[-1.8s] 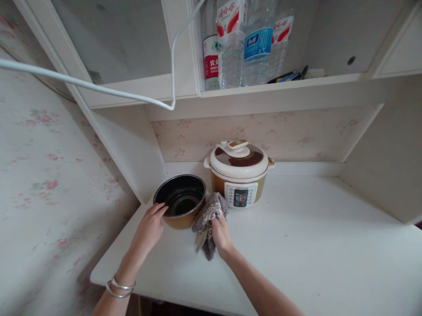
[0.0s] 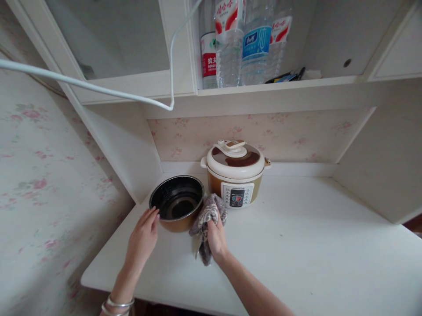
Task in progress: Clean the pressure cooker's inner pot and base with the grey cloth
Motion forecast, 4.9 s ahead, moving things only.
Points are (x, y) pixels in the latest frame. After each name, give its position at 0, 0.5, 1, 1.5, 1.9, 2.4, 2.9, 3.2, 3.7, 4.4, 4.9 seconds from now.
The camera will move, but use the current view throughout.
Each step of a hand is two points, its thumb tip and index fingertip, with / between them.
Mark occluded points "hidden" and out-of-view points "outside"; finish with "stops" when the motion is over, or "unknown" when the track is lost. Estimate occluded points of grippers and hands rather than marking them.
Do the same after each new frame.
grey patterned cloth: (207, 224) (196, 239) (205, 224) (190, 248) (237, 251) (285, 209) (259, 235) (239, 245) (223, 253) stops
white and gold pressure cooker base: (235, 184) (235, 184) (235, 184) (235, 184) (235, 184) (235, 184) (235, 184) (235, 184) (235, 184) (235, 186) (243, 203)
white and brown pressure cooker lid: (235, 158) (235, 158) (235, 158) (235, 158) (235, 158) (235, 158) (235, 158) (235, 158) (235, 158) (235, 158) (243, 172)
left hand: (158, 219)/(159, 210) (173, 229)/(174, 220) (167, 220)/(167, 215) (181, 220)/(180, 219) (173, 212)/(173, 212) (206, 176)/(206, 172) (241, 217)/(240, 204) (221, 233)/(221, 237) (207, 201)/(209, 202) (205, 165)/(205, 168) (208, 179)/(207, 185)
right hand: (208, 219)/(211, 204) (191, 246)/(195, 219) (205, 221)/(209, 204) (188, 244)/(189, 223) (252, 235)/(243, 239) (295, 196)/(290, 197) (262, 200)/(255, 203) (246, 218)/(239, 213) (278, 169)/(277, 171) (265, 160)/(267, 164) (278, 172)/(280, 177)

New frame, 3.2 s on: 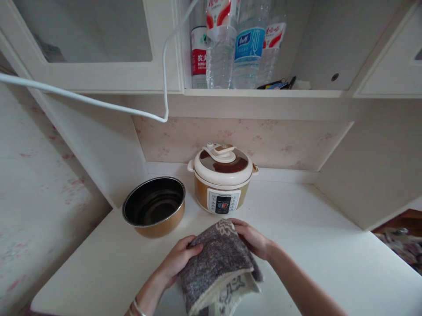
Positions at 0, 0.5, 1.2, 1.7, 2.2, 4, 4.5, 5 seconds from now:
grey patterned cloth: (219, 266) (200, 277) (200, 277) (200, 277) (200, 277) (212, 180) (226, 194) (238, 178)
white and gold pressure cooker base: (222, 190) (222, 190) (222, 191) (229, 210) stops
white and brown pressure cooker lid: (223, 162) (223, 162) (223, 163) (231, 178) (230, 181) (263, 155) (263, 152) (250, 158)
left hand: (203, 245)/(203, 248) (190, 210)/(192, 211) (192, 169)/(192, 172) (194, 185)/(192, 191) (196, 231)/(199, 228) (227, 190)/(238, 189) (218, 196)/(231, 200) (223, 180)/(227, 187)
right hand: (230, 228)/(224, 223) (266, 177)/(264, 179) (254, 167)/(255, 171) (265, 180)/(267, 185) (254, 165)/(252, 155) (268, 132)/(265, 142) (268, 132)/(266, 142) (255, 134)/(254, 143)

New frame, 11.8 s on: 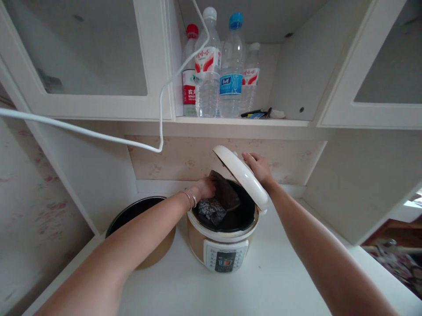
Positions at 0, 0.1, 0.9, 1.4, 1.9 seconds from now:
grey patterned cloth: (218, 200) (215, 208) (176, 312) outside (179, 307)
right hand: (244, 153)/(243, 162) (244, 153)/(243, 162) (241, 156)/(241, 164) (241, 156)/(243, 164) (237, 158)/(239, 165)

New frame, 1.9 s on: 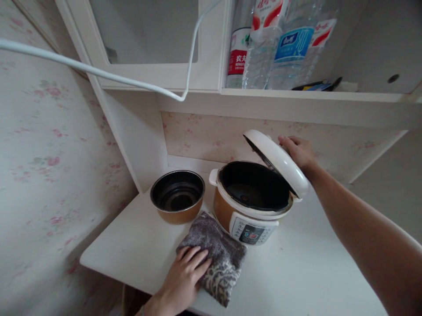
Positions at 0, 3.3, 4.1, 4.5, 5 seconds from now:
gold and black inner pot: (178, 195) (258, 168) (265, 178) (261, 182) (251, 189)
white and brown pressure cooker lid: (276, 162) (296, 153) (290, 157) (280, 159) (263, 172)
left hand: (200, 284)/(213, 262) (226, 165)/(231, 165) (236, 172)/(238, 170) (232, 179)/(232, 178) (221, 172)/(222, 169)
right hand: (280, 138)/(278, 147) (301, 133)/(293, 141) (296, 136)/(290, 145) (283, 136)/(280, 144) (258, 150)/(259, 152)

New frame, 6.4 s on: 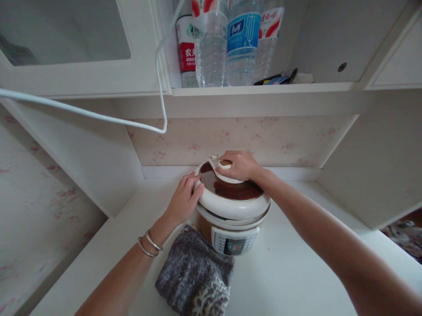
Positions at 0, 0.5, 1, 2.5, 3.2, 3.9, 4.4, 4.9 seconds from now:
gold and black inner pot: (223, 201) (223, 201) (223, 201) (223, 201) (223, 198) (223, 194) (226, 192) (228, 193)
white and brown pressure cooker lid: (233, 186) (232, 187) (230, 186) (256, 166) (231, 189) (247, 168) (252, 164) (247, 166)
left hand: (201, 185)/(202, 179) (194, 186)/(197, 178) (207, 212)/(212, 207) (188, 195)/(188, 188) (187, 193)/(187, 186) (193, 199)/(197, 195) (220, 213)/(228, 219) (194, 189)/(202, 188)
right hand: (217, 168)/(220, 164) (217, 169)/(221, 164) (219, 164)/(221, 161) (253, 143)/(253, 148) (220, 167)/(222, 165) (243, 143)/(244, 148) (247, 141)/(248, 146) (243, 143)/(245, 146)

